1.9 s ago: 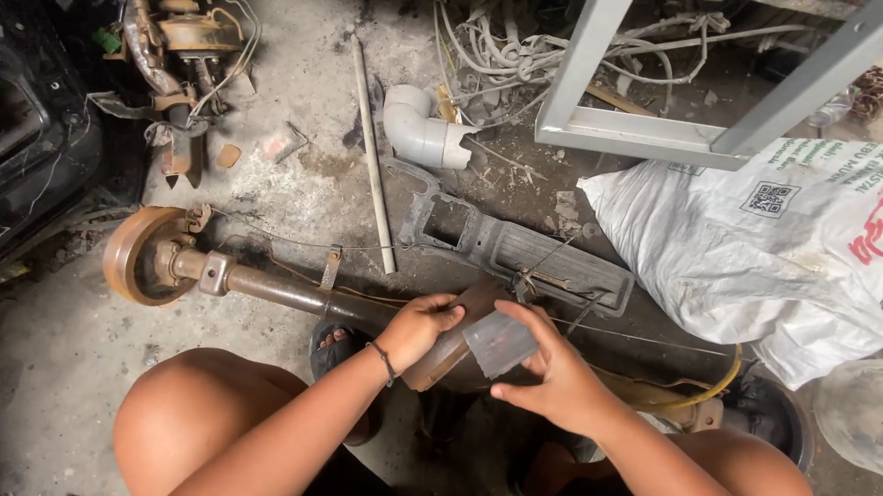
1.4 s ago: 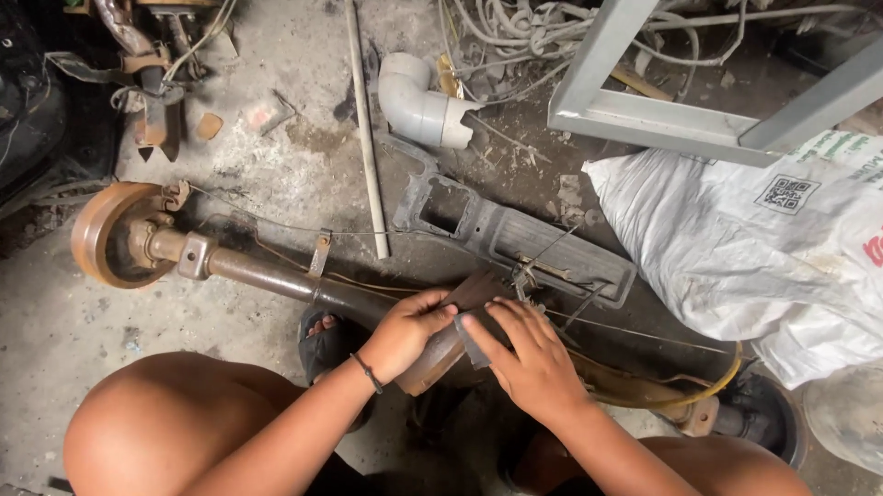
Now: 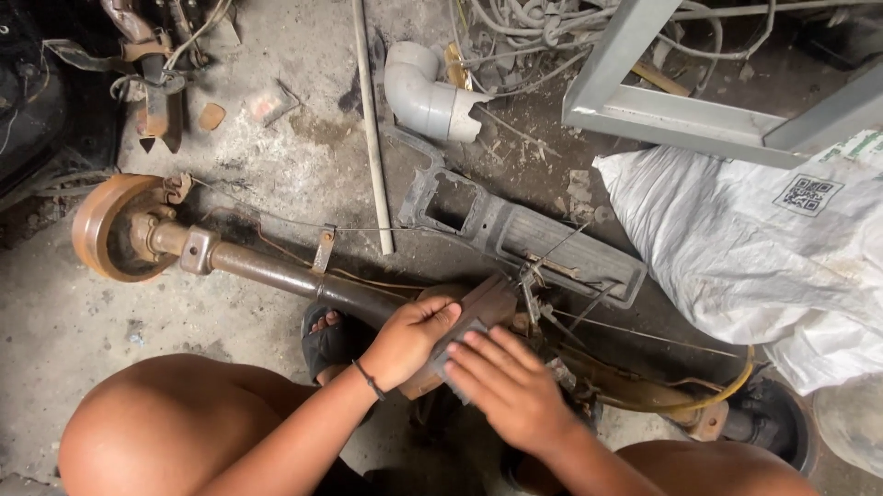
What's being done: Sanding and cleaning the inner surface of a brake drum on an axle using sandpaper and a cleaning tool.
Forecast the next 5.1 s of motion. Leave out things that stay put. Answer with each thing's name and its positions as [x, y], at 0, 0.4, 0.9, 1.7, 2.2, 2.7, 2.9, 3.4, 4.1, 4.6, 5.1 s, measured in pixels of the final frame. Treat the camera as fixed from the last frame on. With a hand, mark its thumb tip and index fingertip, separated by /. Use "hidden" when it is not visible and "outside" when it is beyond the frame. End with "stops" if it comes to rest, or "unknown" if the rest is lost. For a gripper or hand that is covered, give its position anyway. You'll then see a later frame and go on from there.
rusty brown brake drum: [464, 331] [461, 339] [482, 302] [506, 344] [508, 344] [502, 331] [500, 329] [513, 327] [499, 339] [497, 333] [490, 330]
gray sandpaper piece: [461, 353] [505, 305] [513, 296] hidden hidden [551, 310] [517, 337] [551, 316] hidden hidden [534, 304]
left hand: [458, 306]/[448, 332] [475, 306]/[484, 308] [465, 298]/[477, 306] [497, 327]/[490, 346] [501, 315]/[504, 334] [506, 293]/[510, 311] [506, 295]/[510, 304] [499, 304]/[501, 329] [505, 307]/[496, 337] [500, 297]/[503, 320] [488, 292]/[493, 314]
right hand: [458, 382]/[445, 367] [511, 335]/[480, 323] [525, 329]/[492, 319] [560, 352]/[530, 335] [568, 349]/[543, 325] [565, 339]/[536, 318] [534, 368]/[506, 339] [580, 331]/[540, 320] [555, 339]/[523, 326] [545, 356]/[513, 331] [539, 348]/[517, 324]

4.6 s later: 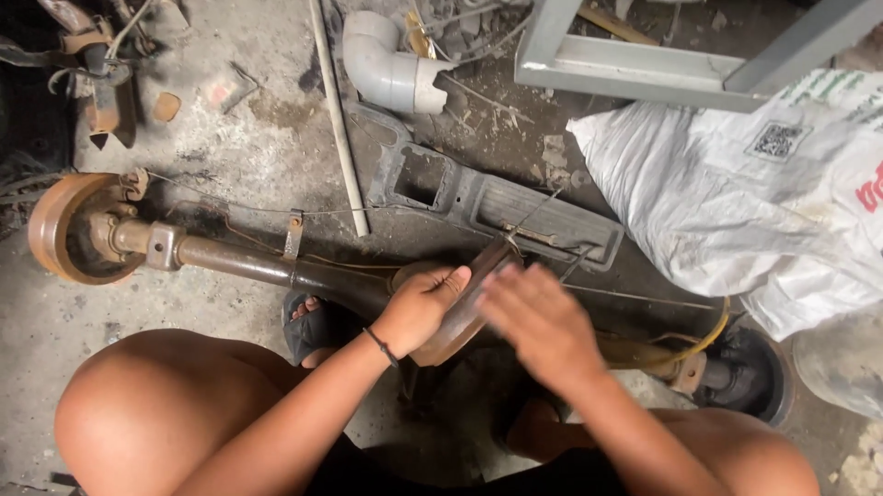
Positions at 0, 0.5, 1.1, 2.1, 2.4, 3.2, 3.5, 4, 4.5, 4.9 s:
gray sandpaper piece: hidden [494, 274] [469, 311] [467, 319] [475, 311] [477, 299] [502, 281] [496, 293] [490, 290] [484, 298]
left hand: [464, 269]/[471, 293] [453, 266]/[461, 288] [463, 270]/[464, 301] [450, 280]/[440, 317] [456, 275]/[450, 312] [465, 262]/[470, 294] [459, 264]/[466, 282] [434, 303]/[416, 332] [447, 286]/[415, 325] [452, 280]/[443, 319]
right hand: [507, 325]/[475, 303] [501, 317]/[479, 295] [484, 334]/[460, 325] [484, 341]/[454, 336] [499, 328]/[469, 320] [492, 312]/[465, 311] [516, 301]/[493, 286] [504, 313]/[482, 295] [512, 314]/[482, 293] [494, 325]/[468, 309]

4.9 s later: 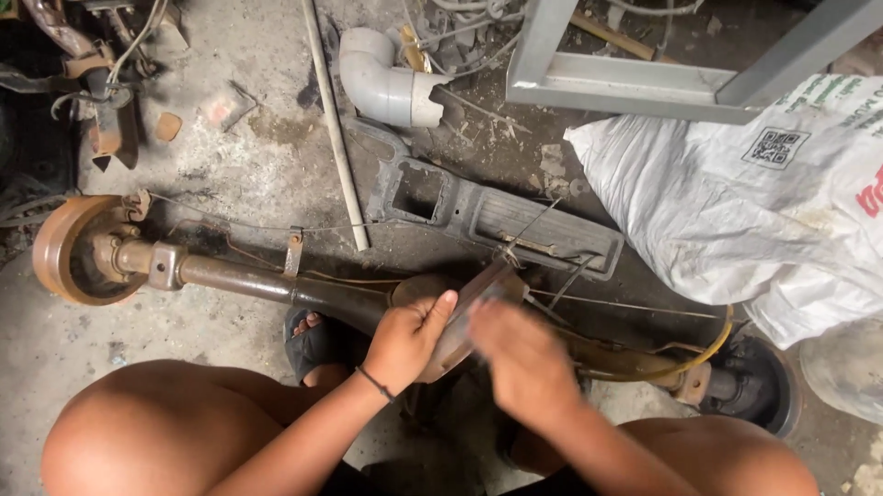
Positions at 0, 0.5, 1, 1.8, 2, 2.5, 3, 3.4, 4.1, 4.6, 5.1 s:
gray sandpaper piece: [480, 313] [480, 310] [484, 303] [502, 292] [516, 278] [515, 275] [492, 299] [462, 345] [481, 309] [509, 287] [498, 288]
left hand: [449, 294]/[441, 333] [450, 287]/[453, 316] [450, 290]/[453, 319] [429, 302]/[431, 334] [431, 304]/[433, 335] [427, 302]/[429, 336] [443, 294]/[415, 325] [456, 287]/[436, 329] [445, 316]/[452, 327] [433, 308]/[432, 334] [436, 308]/[415, 336]
right hand: [491, 340]/[465, 324] [496, 335]/[468, 323] [499, 328]/[476, 320] [509, 325]/[483, 315] [525, 302]/[503, 292] [524, 296]/[506, 281] [517, 332]/[479, 308] [471, 366]/[455, 354] [490, 328]/[464, 313] [529, 296]/[505, 282] [515, 306]/[484, 297]

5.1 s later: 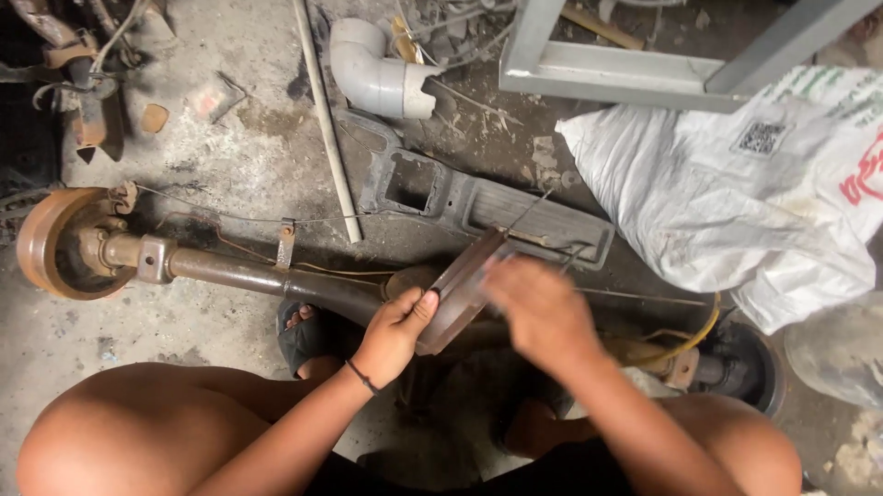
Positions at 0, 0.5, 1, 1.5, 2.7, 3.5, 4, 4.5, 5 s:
rusty brown brake drum: [461, 292] [466, 281] [470, 283] [476, 284] [438, 301] [434, 295] [437, 297] [444, 306] [444, 308]
gray sandpaper piece: [494, 274] [462, 306] [453, 313] [463, 309] [475, 285] [458, 295] [462, 280] [461, 298] hidden
left hand: [433, 295]/[411, 323] [429, 282]/[433, 310] [434, 287]/[444, 297] [438, 289]/[445, 301] [430, 268]/[442, 289] [425, 262]/[437, 285] [422, 271]/[434, 292] [435, 284]/[428, 312] [433, 285]/[420, 317]
right hand: [511, 292]/[480, 283] [483, 323]/[452, 319] [472, 344]/[450, 332] [470, 338]/[445, 326] [493, 294]/[461, 283] [476, 307]/[447, 293] [482, 291]/[454, 275] [483, 314]/[454, 301] [488, 313]/[466, 299]

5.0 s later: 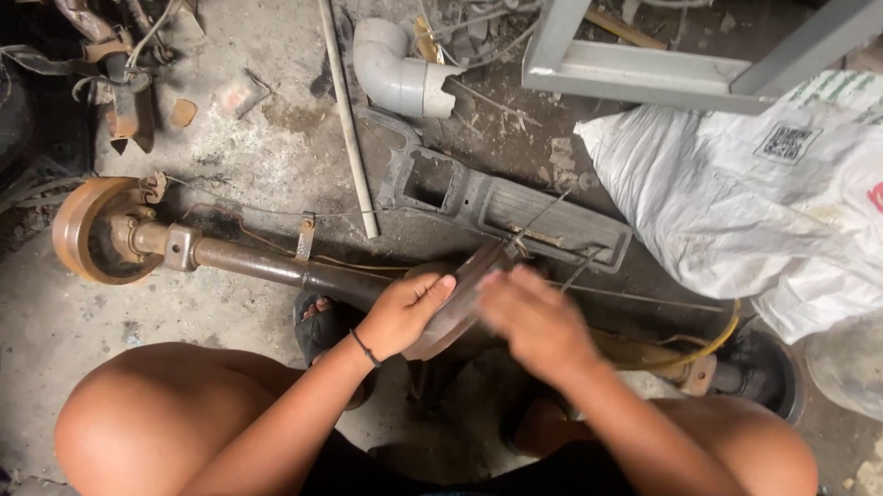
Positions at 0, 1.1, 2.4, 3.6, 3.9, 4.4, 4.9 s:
rusty brown brake drum: [458, 303] [466, 327] [453, 300] [448, 306] [451, 303] [453, 313] [449, 315]
gray sandpaper piece: hidden [487, 311] [455, 319] [462, 297] [485, 288] [494, 272] hidden
left hand: [447, 280]/[434, 311] [456, 319]/[458, 348] [452, 249]/[462, 281] [452, 253]/[459, 287] [456, 254]/[463, 292] [455, 269]/[459, 304] [450, 276]/[450, 308]
right hand: [502, 308]/[481, 294] [505, 316]/[484, 312] [480, 335]/[448, 326] [477, 321]/[460, 309] [503, 303]/[481, 286] [506, 286]/[488, 275] [514, 296]/[488, 292]

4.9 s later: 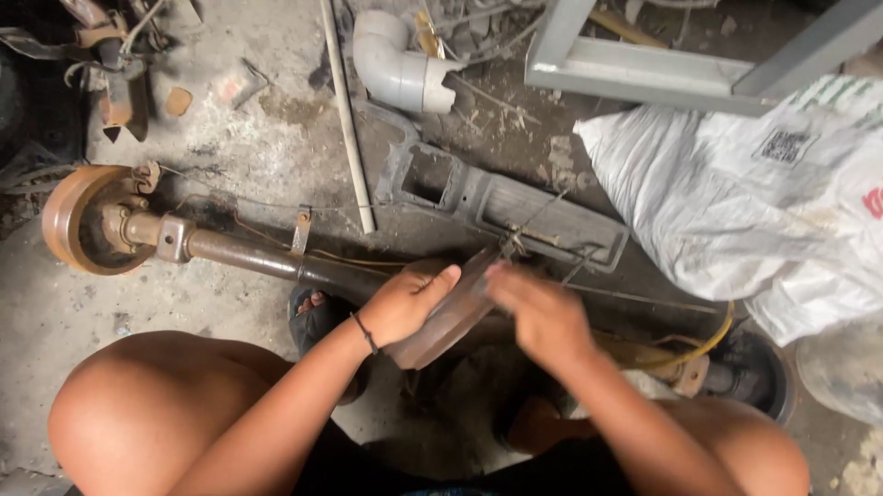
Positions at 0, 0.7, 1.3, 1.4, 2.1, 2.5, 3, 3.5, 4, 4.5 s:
rusty brown brake drum: [447, 313] [445, 316] [450, 296] [456, 294] [453, 303] [457, 294] [461, 293] [464, 293] [458, 290] [457, 294]
gray sandpaper piece: hidden hidden [460, 307] [477, 298] [469, 300] [451, 317] [452, 318] [443, 333] [455, 315] [484, 275]
left hand: [449, 273]/[448, 306] [454, 276]/[451, 309] [466, 245]/[465, 270] [450, 239]/[456, 262] [442, 267]/[446, 302] [448, 258]/[455, 291] [459, 256]/[469, 282] [468, 257]/[443, 300] [455, 251]/[465, 285] [454, 252]/[462, 280]
right hand: [513, 294]/[487, 290] [504, 309]/[474, 309] [473, 328]/[447, 315] [487, 315]/[462, 302] [485, 317]/[461, 309] [473, 338]/[445, 328] [470, 348]/[450, 334] [460, 352]/[442, 338] [472, 326]/[451, 319] [491, 303]/[472, 292]

